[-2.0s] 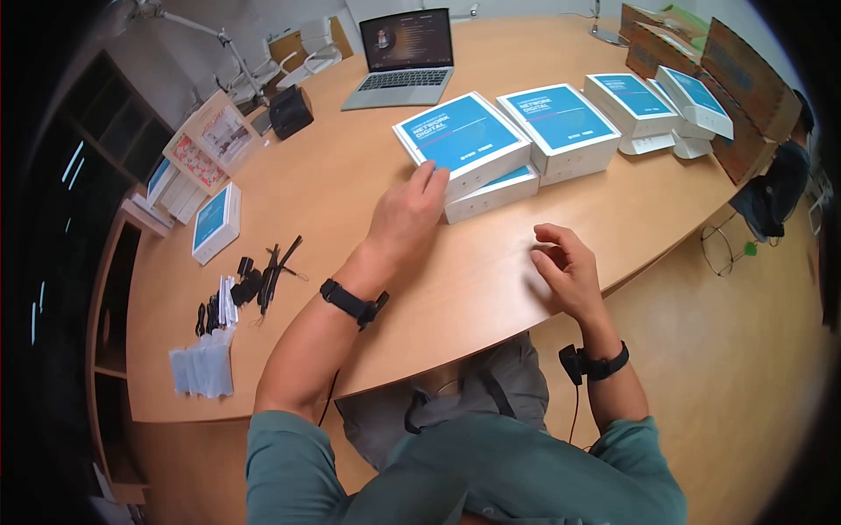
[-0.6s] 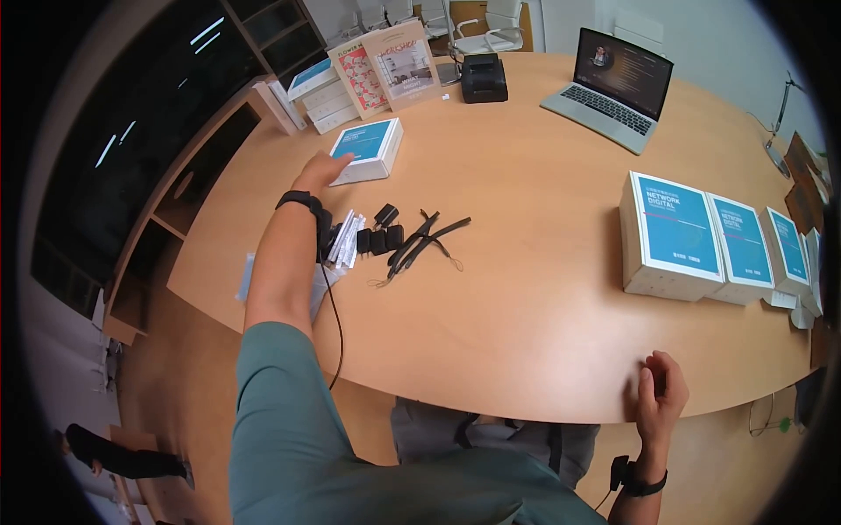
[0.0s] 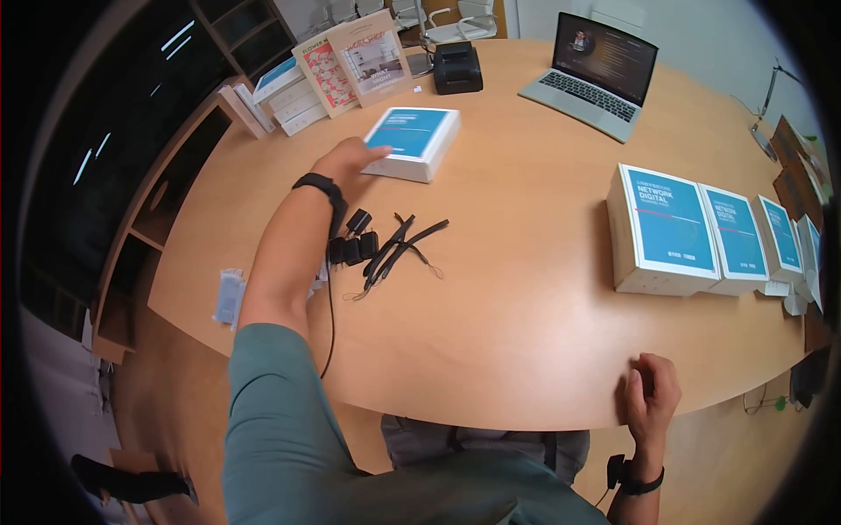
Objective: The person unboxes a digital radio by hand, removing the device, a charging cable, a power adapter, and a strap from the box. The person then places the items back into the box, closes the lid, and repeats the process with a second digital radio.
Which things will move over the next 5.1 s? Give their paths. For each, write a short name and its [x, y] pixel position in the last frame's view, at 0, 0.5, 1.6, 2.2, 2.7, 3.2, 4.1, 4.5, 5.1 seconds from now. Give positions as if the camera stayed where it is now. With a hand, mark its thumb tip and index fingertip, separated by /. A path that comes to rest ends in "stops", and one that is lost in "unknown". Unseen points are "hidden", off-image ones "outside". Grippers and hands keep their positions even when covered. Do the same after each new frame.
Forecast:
blue and white radio box: [411, 140] [512, 197] [511, 215] [494, 393] [499, 430] [492, 515] [502, 399] [489, 401] [488, 389]
black power adapter: hidden hidden hidden hidden hidden [479, 347] [479, 347] [489, 339] [333, 211]
left hand: [392, 149]/[369, 161] [460, 189]/[431, 189] [465, 209]/[462, 177] [472, 433]/[494, 397] [448, 447]/[466, 434] [439, 263]/[427, 212] [480, 306]/[487, 285] [480, 349]/[488, 318] [339, 217]/[331, 208]
right hand: [637, 374]/[644, 359] [635, 383]/[644, 369] [525, 250]/[538, 201] [542, 435]/[557, 386] [537, 442]/[555, 421] [541, 440]/[558, 416] [533, 424]/[556, 383] stops

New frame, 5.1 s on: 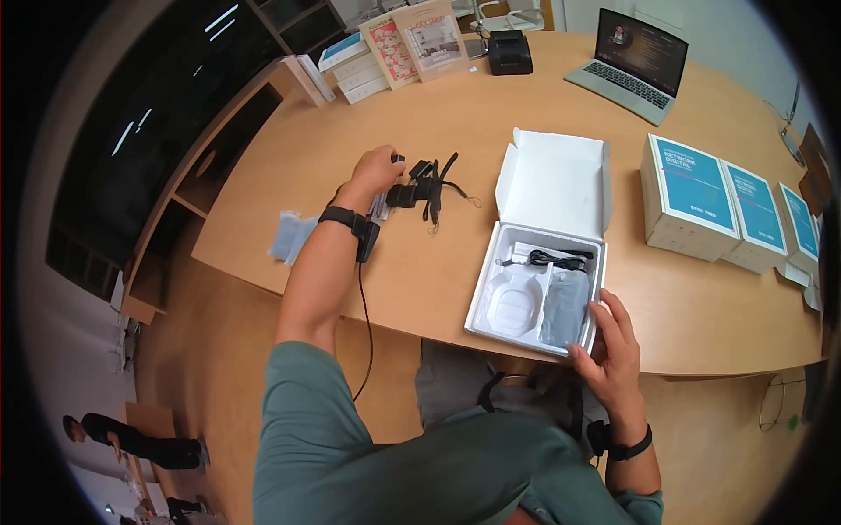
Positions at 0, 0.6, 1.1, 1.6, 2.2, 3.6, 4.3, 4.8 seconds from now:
coiled black charging cable: [557, 260] [557, 260] [562, 259] [464, 166] [350, 196] stops
black wrist strap: [577, 253] [577, 253] [577, 253] [577, 253] [577, 253] [451, 168] [450, 182] [450, 182]
slim white packet: [531, 251] [531, 251] [531, 251] [531, 251] [531, 251] [531, 251] [556, 262] [389, 155]
left hand: [402, 165]/[393, 159] [508, 208]/[513, 204] [527, 258]/[528, 254] [424, 176]/[430, 175] [442, 193]/[448, 182] [444, 120]/[444, 123] [524, 260]/[520, 257] [392, 180]/[385, 177]

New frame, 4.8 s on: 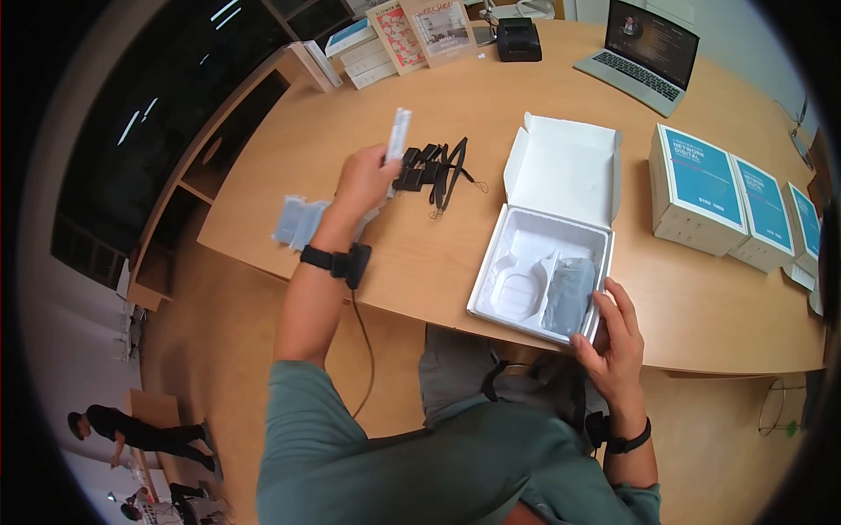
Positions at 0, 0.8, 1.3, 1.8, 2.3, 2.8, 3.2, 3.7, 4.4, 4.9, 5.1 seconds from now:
slim white packet: [397, 138] [391, 174] stops
radio in plastic sleeve: [569, 297] [571, 299] [573, 298] [374, 244] [383, 233] [385, 255] stops
left hand: [399, 163]/[392, 160] [582, 311]/[576, 278] [567, 338]/[589, 276] [380, 246]/[369, 215] [383, 240]/[376, 208] [526, 159]/[524, 166] [499, 188]/[500, 180] [511, 249]/[508, 212] [475, 307]/[478, 270] [466, 302]/[476, 280] [463, 300]/[476, 277]
right hand: [574, 334]/[596, 294] [558, 344]/[584, 307] [558, 343]/[591, 308] [558, 342]/[591, 306] [560, 343]/[595, 304] [562, 345]/[598, 303] [560, 342]/[596, 303] [585, 326]/[600, 299] [584, 327]/[601, 279] [588, 338]/[591, 299] [590, 357]/[594, 316]

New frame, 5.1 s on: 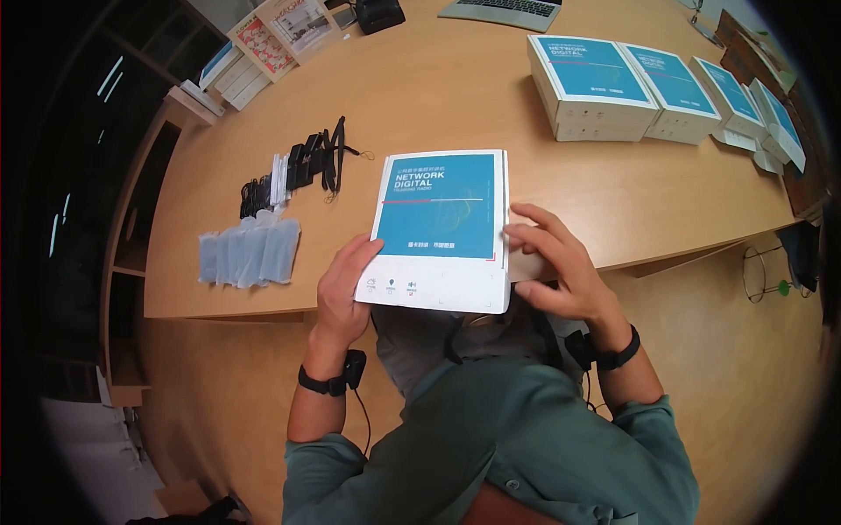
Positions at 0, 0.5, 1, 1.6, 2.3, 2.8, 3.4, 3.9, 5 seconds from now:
blue and white radio box: [440, 220] [438, 207] [433, 193] [461, 197] [480, 197] [445, 189] [443, 156] [455, 154] [607, 34]
left hand: [374, 268]/[377, 240] [417, 296]/[435, 256] [425, 241]/[473, 202] [441, 244]/[498, 214] [469, 224]/[505, 207] [404, 193]/[431, 128] [344, 139]/[358, 113] [370, 183]/[372, 145] [564, 71]/[567, 14]
right hand: [523, 278]/[508, 234] [510, 260]/[491, 226] [512, 256]/[494, 214] [507, 263]/[508, 215] [513, 248]/[522, 197] [512, 233]/[518, 177] [509, 203]/[525, 133] [520, 194]/[513, 150] [587, 228]/[589, 209]

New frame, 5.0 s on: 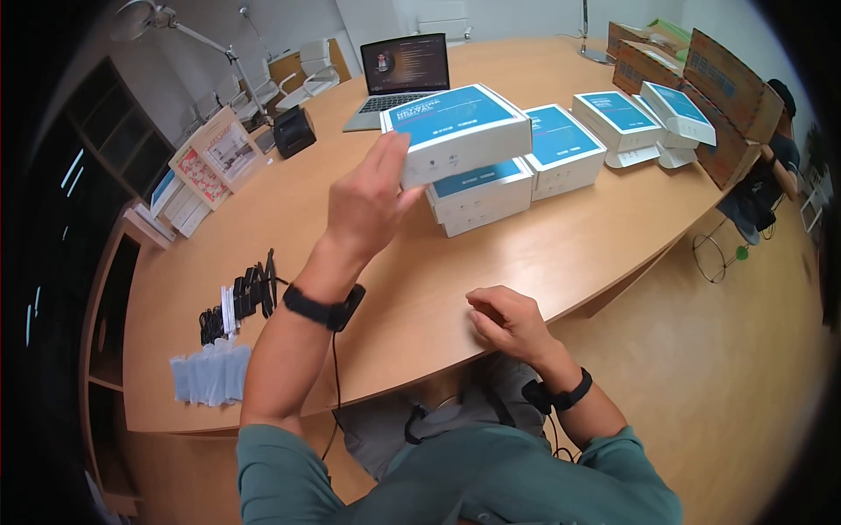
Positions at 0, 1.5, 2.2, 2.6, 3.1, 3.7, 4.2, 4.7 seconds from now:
blue and white radio box: [456, 131] [468, 142] [329, 158] [320, 162] stops
blue and white radio box: [480, 188] [478, 198] [339, 206] [329, 207] stops
blue and white radio box: [486, 215] [486, 216] [347, 222] stops
blue and white radio box: [559, 142] [553, 135] [410, 141] [395, 141] [405, 141] stops
blue and white radio box: [566, 185] [561, 180] [423, 182] [412, 183] stops
blue and white radio box: [616, 115] [616, 115] [616, 115] [616, 115] [616, 115] [615, 116] [607, 121] [550, 186]
blue and white radio box: [628, 152] [628, 152] [628, 152] [628, 152] [628, 152] [612, 147] [604, 155] [547, 259]
left hand: [420, 187]/[407, 136] [452, 189]/[418, 163] [315, 201]/[304, 183] [305, 205]/[291, 190] [299, 212]/[295, 198] [382, 351]/[376, 326] [494, 272]/[492, 253] [518, 187]/[492, 170]
right hand: [474, 314]/[472, 298] [590, 140]/[579, 149] [446, 138]/[444, 152] [401, 133]/[421, 110] [354, 168]/[343, 138] [644, 123]/[661, 127] [613, 153]/[615, 152] [556, 252]/[553, 240]

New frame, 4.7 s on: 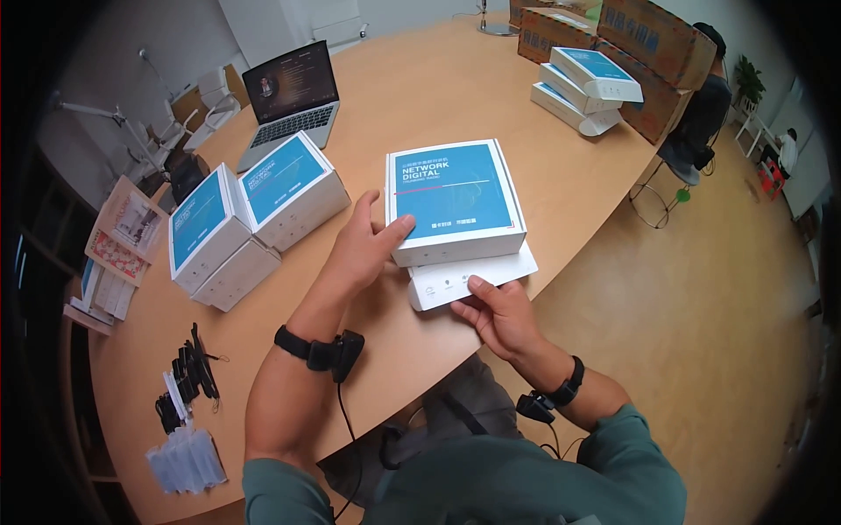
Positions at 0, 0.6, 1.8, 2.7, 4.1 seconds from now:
blue and white radio box: [453, 197] [336, 315] [336, 350] stops
blue and white radio box: [469, 273] [481, 225] [466, 236] [486, 263] [434, 293]
left hand: [412, 214]/[382, 194] [281, 343]/[295, 328] [392, 222]/[395, 213] [415, 285]/[428, 254] [338, 271]/[358, 247]
right hand: [473, 276]/[468, 260] [510, 263]/[503, 247] [512, 286]/[521, 255] [522, 296]/[562, 247] [489, 325]/[509, 258]

